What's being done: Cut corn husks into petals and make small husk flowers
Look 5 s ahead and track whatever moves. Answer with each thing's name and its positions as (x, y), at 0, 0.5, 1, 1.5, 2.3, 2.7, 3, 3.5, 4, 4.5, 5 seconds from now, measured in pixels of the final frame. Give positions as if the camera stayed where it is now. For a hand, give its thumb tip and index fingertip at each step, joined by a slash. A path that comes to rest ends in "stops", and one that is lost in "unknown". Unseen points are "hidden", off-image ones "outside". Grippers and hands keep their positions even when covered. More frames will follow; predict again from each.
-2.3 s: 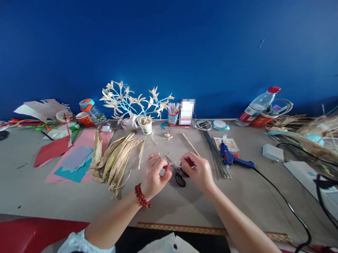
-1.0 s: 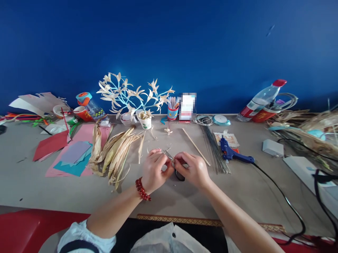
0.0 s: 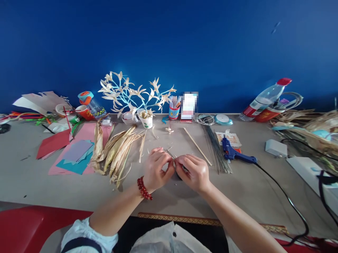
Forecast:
small corn husk piece: (174, 160) (175, 160) (175, 159) (175, 160) (175, 160) (173, 159) (173, 159) (173, 158) (169, 156) (166, 130) hidden
left hand: (170, 161)/(172, 165) (170, 161)/(174, 163) (171, 160)/(173, 163) (169, 159)/(172, 162) (170, 163)/(172, 167) (170, 162)/(172, 166) (167, 160)/(169, 164) (168, 161)/(170, 165) (168, 158)/(170, 161) (165, 130)/(166, 133) (167, 153)/(163, 152)
right hand: (178, 164)/(176, 167) (179, 164)/(176, 166) (180, 163)/(178, 164) (181, 162)/(179, 163) (181, 160)/(180, 163) (177, 162)/(176, 162) (181, 159)/(180, 159) (180, 161)/(179, 160) (187, 155)/(185, 157) (175, 164)/(175, 159) (180, 162)/(179, 159)

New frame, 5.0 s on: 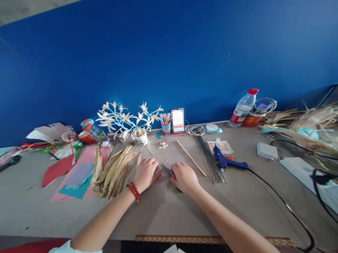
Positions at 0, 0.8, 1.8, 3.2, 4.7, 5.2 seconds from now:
black-handled scissors: (171, 173) (182, 168) (175, 176) stops
thin floral wire: hidden hidden hidden hidden (181, 167) (155, 159)
left hand: (161, 168)/(158, 168) (168, 189)/(172, 170) (163, 166)/(166, 167) (163, 172)/(169, 170) (157, 170)/(158, 172) (155, 165)/(155, 165)
right hand: (174, 176)/(173, 173) (182, 167)/(182, 162) (179, 166)/(178, 165) (221, 179)/(225, 184) (205, 166)/(206, 169) (182, 180)/(187, 179)

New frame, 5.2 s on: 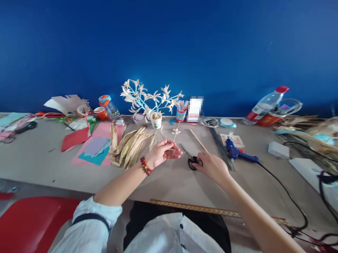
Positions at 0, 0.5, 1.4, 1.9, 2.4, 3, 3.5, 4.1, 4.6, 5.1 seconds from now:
black-handled scissors: (191, 159) (197, 165) (201, 166) (196, 160) (196, 161) (192, 161) stops
thin floral wire: (175, 139) (177, 138) (176, 150) (179, 151) (181, 154) (182, 156) (181, 157) stops
left hand: (174, 144)/(174, 144) (175, 145)/(174, 145) (174, 151)/(176, 152) (177, 153)/(183, 151) (182, 155)/(185, 154) (184, 154)/(184, 157) (182, 155)/(181, 158) stops
right hand: (194, 163)/(199, 163) (206, 167)/(206, 169) (203, 168)/(203, 171) (194, 165)/(198, 170) (192, 167)/(199, 170) (185, 164)/(194, 171) (183, 162)/(193, 170) (182, 165)/(192, 170) (182, 164)/(193, 171) (183, 168)/(193, 172)

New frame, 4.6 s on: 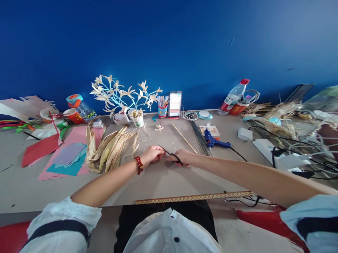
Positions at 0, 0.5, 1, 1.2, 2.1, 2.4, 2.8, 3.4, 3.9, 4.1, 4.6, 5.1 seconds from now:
black-handled scissors: (172, 155) (172, 156) (177, 149) (179, 151) (172, 175) (171, 175) (172, 177) (172, 177) (172, 171) (184, 162) (191, 138) (178, 141)
thin floral wire: (164, 153) (163, 153) (158, 156) (154, 157) (184, 121) (196, 130) hidden hidden hidden hidden hidden hidden
thin floral wire: hidden hidden hidden hidden hidden hidden hidden (200, 138) (191, 145) (175, 150) (159, 171) (162, 160)
left hand: (166, 152)/(164, 155) (165, 151)/(164, 154) (165, 148)/(163, 150) (164, 137)/(163, 138) (183, 114)/(181, 113) (195, 128)/(195, 129) (199, 135)/(196, 136) (200, 134)/(196, 133) (190, 139)/(191, 142) (175, 154)/(173, 156) (154, 178)/(152, 180) (167, 153)/(166, 156)
right hand: (166, 159)/(176, 164) (168, 163)/(177, 165) (174, 155)/(184, 153) (175, 156)/(184, 157) (171, 181)/(177, 175) (170, 180)/(176, 176) (172, 181)/(177, 175) (171, 180)/(177, 175) (172, 176)/(179, 174) (180, 161)/(186, 165) (180, 142)/(188, 142) (169, 146)/(176, 145)

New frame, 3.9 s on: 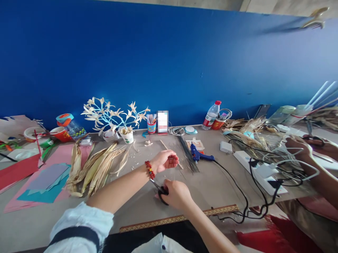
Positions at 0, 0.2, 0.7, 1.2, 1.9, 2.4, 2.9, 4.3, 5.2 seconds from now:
black-handled scissors: (160, 189) (171, 178) (174, 153) (164, 157) (170, 176) (161, 176) (161, 175) (162, 171) (160, 169)
thin floral wire: (176, 160) (160, 166) (144, 188) (148, 177) (149, 162) (152, 167) stops
left hand: (175, 154)/(176, 157) (160, 169)/(158, 171) (139, 197)/(137, 199) (151, 169)/(151, 172) (151, 163)/(149, 165) (152, 167)/(153, 169) (152, 167)/(155, 168) (156, 164)/(155, 167) (157, 165)/(155, 166)
right hand: (160, 194)/(167, 191) (167, 177)/(173, 181) (165, 157)/(172, 157) (155, 162)/(162, 160) (166, 178)/(171, 183) (157, 181)/(165, 186) (157, 179)/(164, 185) (159, 178)/(167, 181) (154, 176)/(163, 177)

